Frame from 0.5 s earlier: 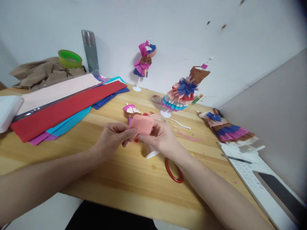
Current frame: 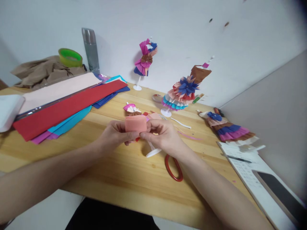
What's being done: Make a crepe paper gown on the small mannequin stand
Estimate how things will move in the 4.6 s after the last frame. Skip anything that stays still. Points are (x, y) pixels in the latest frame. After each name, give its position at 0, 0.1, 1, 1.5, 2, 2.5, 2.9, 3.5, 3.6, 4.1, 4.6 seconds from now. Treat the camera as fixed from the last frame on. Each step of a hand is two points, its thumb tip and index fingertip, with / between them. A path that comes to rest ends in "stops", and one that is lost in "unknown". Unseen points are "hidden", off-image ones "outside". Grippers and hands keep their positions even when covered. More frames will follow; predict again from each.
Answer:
folded peach crepe paper piece: (136, 124) (133, 122) (133, 108) (153, 72) (146, 74) (153, 81) stops
red and yellow handled scissors: (173, 165) (173, 165) (177, 156) (192, 111) (166, 101) (167, 101) (167, 101) (167, 103) (167, 103) (166, 104) (168, 103)
left hand: (140, 134)/(135, 139) (138, 129)/(132, 136) (142, 113)/(135, 123) (162, 79)/(158, 83) (153, 78)/(155, 80) (160, 87)/(159, 90) (158, 88)/(159, 91) (157, 89)/(157, 94) (157, 89)/(157, 93) (157, 89)/(159, 92) (160, 88)/(160, 93)
right hand: (139, 134)/(144, 136) (144, 129)/(148, 130) (180, 160)/(179, 148) (195, 111)/(187, 107) (165, 98)/(153, 99) (162, 98)/(152, 100) (163, 97)/(153, 101) (162, 98)/(154, 105) (162, 98)/(154, 106) (156, 101)/(156, 108) (163, 99)/(157, 105)

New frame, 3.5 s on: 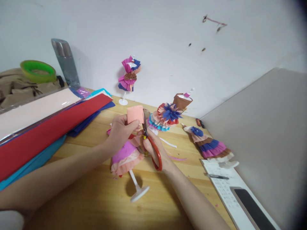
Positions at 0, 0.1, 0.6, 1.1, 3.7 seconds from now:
left hand: (140, 122)/(140, 128) (140, 122)/(140, 127) (140, 122)/(141, 125) (142, 123)/(142, 127) (144, 127)/(145, 132)

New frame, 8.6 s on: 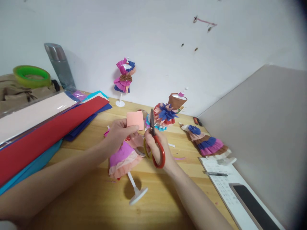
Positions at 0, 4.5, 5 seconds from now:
red and yellow handled scissors: (154, 141) (165, 183) (165, 183)
red crepe paper piece: hidden (126, 151) (144, 124)
left hand: (139, 127)/(137, 134) (125, 142)/(121, 148) (139, 141)/(146, 128)
right hand: (144, 134)/(145, 139) (131, 147)/(129, 148) (147, 132)/(148, 135)

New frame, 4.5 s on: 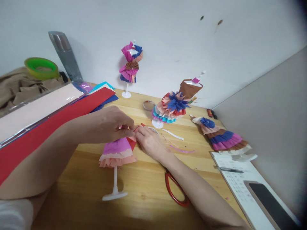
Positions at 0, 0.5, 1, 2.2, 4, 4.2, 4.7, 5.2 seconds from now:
red crepe paper piece: (131, 141) (151, 114) (141, 114) (106, 87) (106, 130) (111, 131) (119, 132) (130, 121)
white double-sided tape roll: hidden (155, 141) (141, 136) (144, 141) (147, 131) (150, 132) (150, 123) (152, 123)
left hand: (130, 132)/(126, 137) (144, 131)/(153, 118) (143, 117)/(142, 119) (110, 77)/(110, 76) (134, 110)/(121, 118) (140, 115)/(128, 117) (143, 121)/(138, 125) (144, 121)/(136, 127)
right hand: (137, 137)/(135, 139) (153, 122)/(155, 126) (139, 147)/(142, 144) (148, 147)/(150, 148) (161, 139)/(155, 133) (169, 138)/(161, 134) (177, 128)/(166, 119) (185, 120)/(170, 121)

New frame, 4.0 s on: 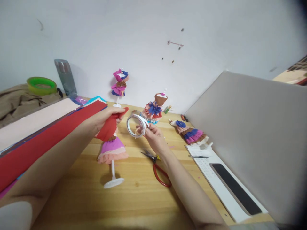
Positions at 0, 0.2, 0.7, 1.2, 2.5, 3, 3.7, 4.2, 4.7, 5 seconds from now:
red crepe paper piece: (109, 126) (113, 127) (118, 128) (124, 121) (115, 130) (116, 130) (127, 124) (117, 125) (120, 130) (119, 130)
white double-sided tape roll: (136, 126) (138, 125) (138, 120) (139, 121) (136, 122) (136, 122) (140, 126) (137, 118) (137, 127) (133, 126)
left hand: (127, 112)/(119, 117) (131, 115)/(124, 117) (134, 119)/(131, 122) (134, 120)/(129, 125) (134, 120)/(127, 123) (134, 119)/(128, 123) (136, 126)/(129, 131) (132, 115)/(130, 118) (135, 120)/(135, 124) (134, 120)/(133, 124)
right hand: (145, 130)/(142, 129) (150, 127)/(146, 128) (155, 123)/(149, 119) (160, 119)/(152, 121) (146, 128)/(149, 125) (149, 130)/(146, 133) (148, 129)/(148, 123) (160, 124)/(159, 131) (144, 140)/(138, 134) (151, 133)/(150, 138)

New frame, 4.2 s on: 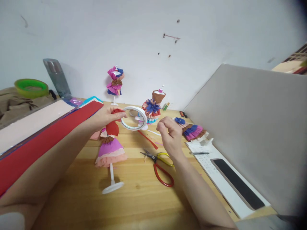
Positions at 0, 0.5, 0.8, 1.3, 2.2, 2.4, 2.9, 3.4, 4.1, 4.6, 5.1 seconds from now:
red crepe paper piece: (113, 127) (116, 132) (115, 131) (115, 134) (114, 126) (114, 126) (113, 127) (112, 126) (110, 125) stops
white double-sided tape roll: (134, 118) (133, 128) (130, 127) (133, 127) (127, 122) (128, 123) (129, 124) (129, 122) stops
thin red paper strip: (149, 140) (149, 140) (149, 140) (149, 140) (149, 139) (146, 136) (147, 138) (147, 138) (147, 138) (144, 135) (142, 133)
left hand: (128, 116)/(126, 118) (132, 121)/(132, 124) (131, 120)/(130, 124) (130, 120)/(129, 126) (127, 112)/(126, 118) (127, 113)/(127, 118) (125, 115)/(126, 120) (126, 114)/(125, 118) stops
right hand: (158, 123)/(158, 131) (141, 142)/(136, 136) (149, 134)/(148, 139) (153, 126)/(153, 132) (155, 140)/(157, 145) (151, 142)/(151, 143) (153, 139)/(149, 140) (152, 153)/(144, 155) (155, 133)/(155, 137) (141, 141)/(134, 141) (143, 141)/(144, 141)

